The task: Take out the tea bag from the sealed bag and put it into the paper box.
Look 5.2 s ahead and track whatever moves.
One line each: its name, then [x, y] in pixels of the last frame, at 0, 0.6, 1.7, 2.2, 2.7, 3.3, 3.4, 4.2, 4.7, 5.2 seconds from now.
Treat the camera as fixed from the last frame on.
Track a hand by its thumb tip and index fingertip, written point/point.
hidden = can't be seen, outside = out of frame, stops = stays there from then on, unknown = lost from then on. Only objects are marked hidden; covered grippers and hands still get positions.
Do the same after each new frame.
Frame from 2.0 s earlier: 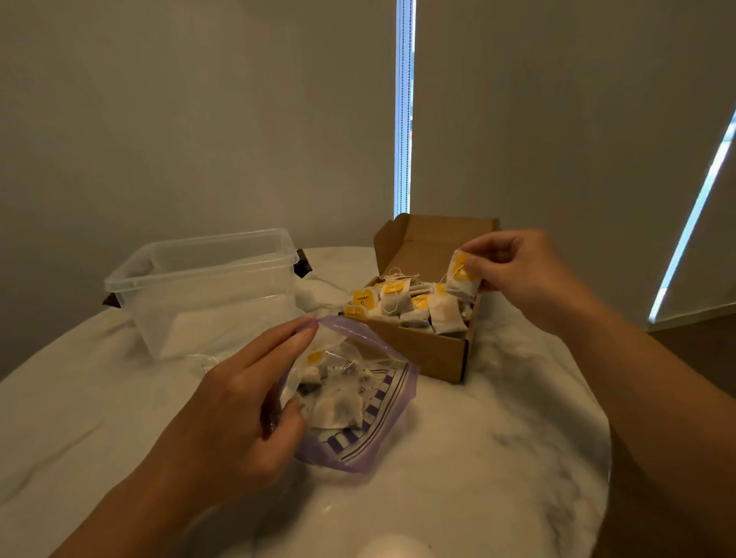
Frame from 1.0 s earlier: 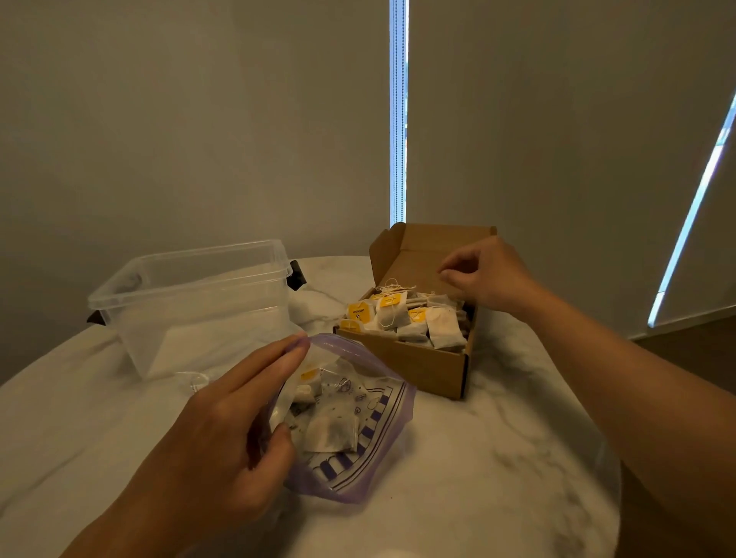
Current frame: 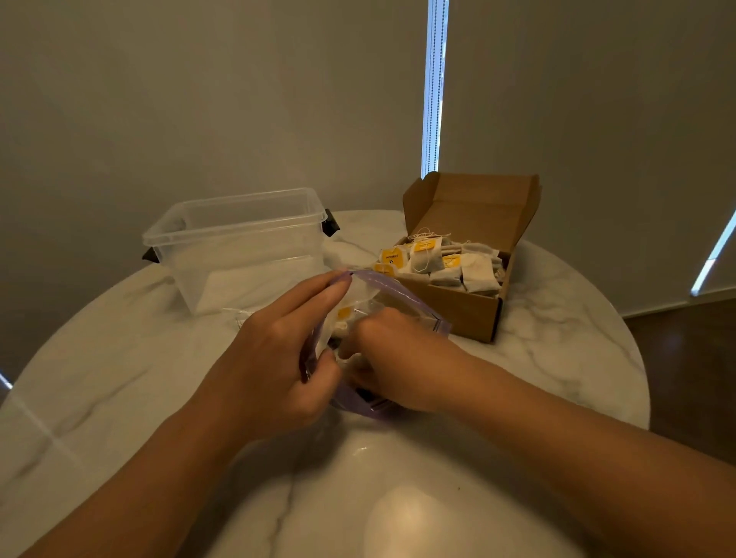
clear zip bag with purple rim: [368, 334] [370, 332] [373, 345] [377, 346] [375, 343] [367, 339] [364, 335] [365, 331] [375, 335] [376, 329]
white tea bag with yellow tag: hidden hidden [450, 338] [452, 207] [414, 243] [420, 238] stops
left hand: [337, 351]/[353, 281] [338, 351]/[355, 281] [338, 345]/[356, 274] [337, 349]/[357, 277] [335, 343]/[351, 271] [326, 337]/[342, 263] [325, 335]/[337, 260] [329, 345]/[347, 269] [336, 345]/[352, 277] [340, 346]/[358, 274]
right hand: [342, 366]/[342, 365] [342, 366]/[336, 361] [453, 324]/[442, 308] [451, 192]/[451, 178] [406, 237]/[409, 229] [422, 206]/[416, 204] [423, 219]/[416, 217] [354, 321]/[356, 317] [342, 297]/[348, 289] [349, 304]/[345, 305]

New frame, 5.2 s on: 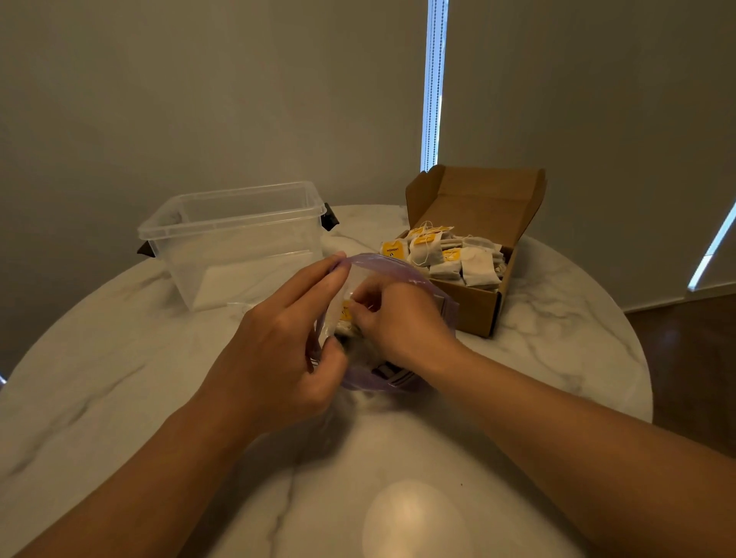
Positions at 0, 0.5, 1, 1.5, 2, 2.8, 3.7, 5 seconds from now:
clear zip bag with purple rim: [377, 323] [373, 333] [332, 326] [319, 316] [325, 321] [338, 318] [329, 318] [347, 331]
white tea bag with yellow tag: [347, 318] [425, 322] [464, 226] [452, 229] stops
white tea bag with yellow tag: hidden hidden hidden hidden hidden hidden [323, 336] [506, 216]
left hand: [341, 340]/[359, 267] [336, 340]/[350, 263] [277, 326]/[310, 244] [258, 320]/[295, 240] [288, 325]/[315, 252] [283, 330]/[320, 254] [293, 329]/[320, 255] [289, 332]/[328, 258]
right hand: [349, 298]/[345, 299] [441, 306]/[430, 296] [472, 213]/[473, 207] [469, 206]/[466, 199] [321, 350]/[299, 328] [295, 338]/[305, 321] [329, 367]/[334, 332] [523, 199]/[521, 200]

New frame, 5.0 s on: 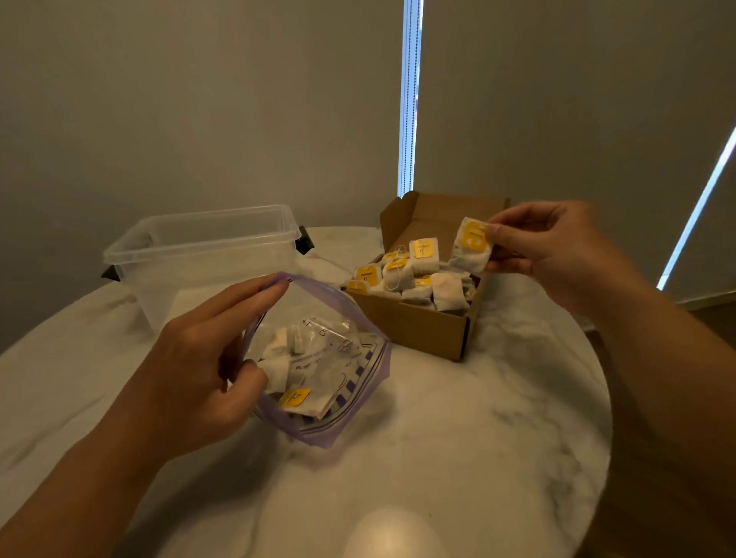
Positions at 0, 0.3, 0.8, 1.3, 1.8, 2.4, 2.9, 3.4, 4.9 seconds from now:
clear zip bag with purple rim: [316, 360] [316, 360] [316, 360] [322, 365] [326, 356] [318, 366] [314, 367] [324, 370] [336, 371]
white tea bag with yellow tag: [471, 245] [453, 277] [445, 287] stops
white tea bag with yellow tag: [308, 399] [308, 399] [308, 399] [308, 399] [313, 395] [319, 389] [330, 368] [372, 344] [463, 276]
left hand: [256, 363]/[298, 287] [255, 361]/[297, 287] [257, 362]/[299, 286] [272, 371]/[309, 298] [272, 374]/[310, 300] [284, 377]/[321, 304] [276, 374]/[316, 298] [280, 375]/[316, 298] [278, 374]/[322, 302]
right hand: [487, 230]/[486, 230] [462, 259]/[464, 257] [453, 268]/[449, 263] [375, 337]/[359, 332] [291, 402]/[302, 372] [313, 378]/[310, 367] [319, 353]/[309, 344] [371, 324]/[366, 309] [459, 269]/[451, 265]

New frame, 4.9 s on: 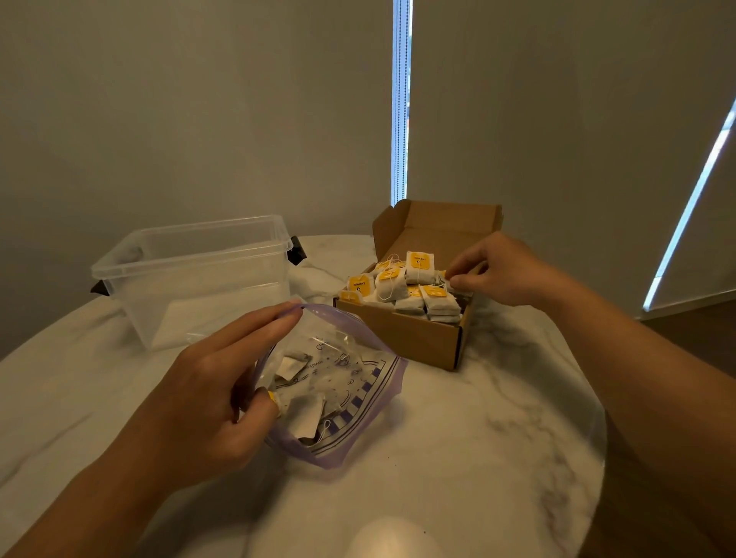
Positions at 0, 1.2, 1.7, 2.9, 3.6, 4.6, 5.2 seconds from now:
clear zip bag with purple rim: [327, 385] [316, 372] [314, 386] [330, 384] [326, 383] [316, 381] [308, 378]
white tea bag with yellow tag: [305, 416] hidden [319, 389] [417, 273] [419, 274] stops
right hand: [451, 278]/[443, 274] [294, 432]/[276, 431] [323, 367]/[311, 358] [420, 254]/[413, 245] [420, 263]/[420, 256] [286, 414]/[295, 400] [296, 389]/[282, 388]

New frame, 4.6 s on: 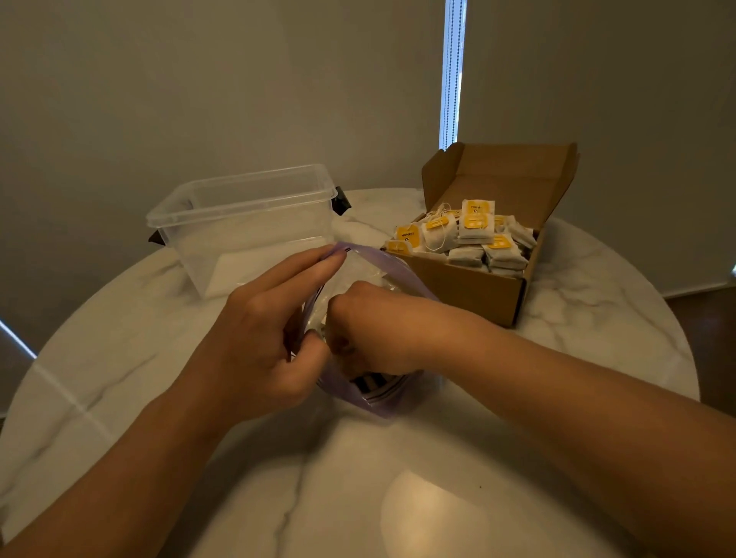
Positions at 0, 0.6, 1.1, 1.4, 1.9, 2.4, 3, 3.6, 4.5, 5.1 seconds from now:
white tea bag with yellow tag: hidden [355, 346] [436, 279] [515, 192] [512, 201] [503, 219] stops
white tea bag with yellow tag: hidden hidden hidden hidden hidden hidden hidden [317, 348] [328, 348] [336, 352]
right hand: [334, 361]/[344, 348] [346, 336]/[331, 335] [451, 255]/[439, 244] [527, 174]/[525, 164] [521, 185]/[517, 177] [493, 208]/[494, 203] [459, 239]/[451, 229] [308, 347]/[306, 320] [338, 357]/[353, 344] [342, 349]/[335, 330]

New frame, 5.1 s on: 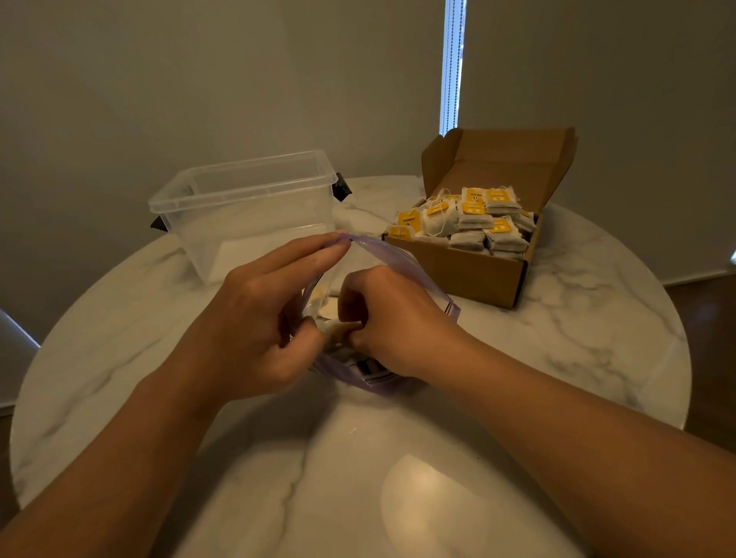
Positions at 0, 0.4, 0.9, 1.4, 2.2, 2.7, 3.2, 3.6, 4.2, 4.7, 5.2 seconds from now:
white tea bag with yellow tag: [338, 334] [342, 327] [454, 229] [465, 190] [462, 202] stops
white tea bag with yellow tag: hidden hidden [341, 326] [341, 326] [341, 326] [341, 326] [334, 332] [334, 331] [341, 339] [338, 329] [416, 309]
right hand: [344, 331]/[337, 313] [346, 324]/[334, 322] [472, 235]/[460, 214] [468, 190]/[467, 177] [449, 204]/[444, 200] [367, 326]/[340, 301] [350, 330]/[354, 331] [344, 323]/[350, 329] [343, 303]/[338, 317] [347, 334]/[325, 300] [425, 291]/[396, 274]

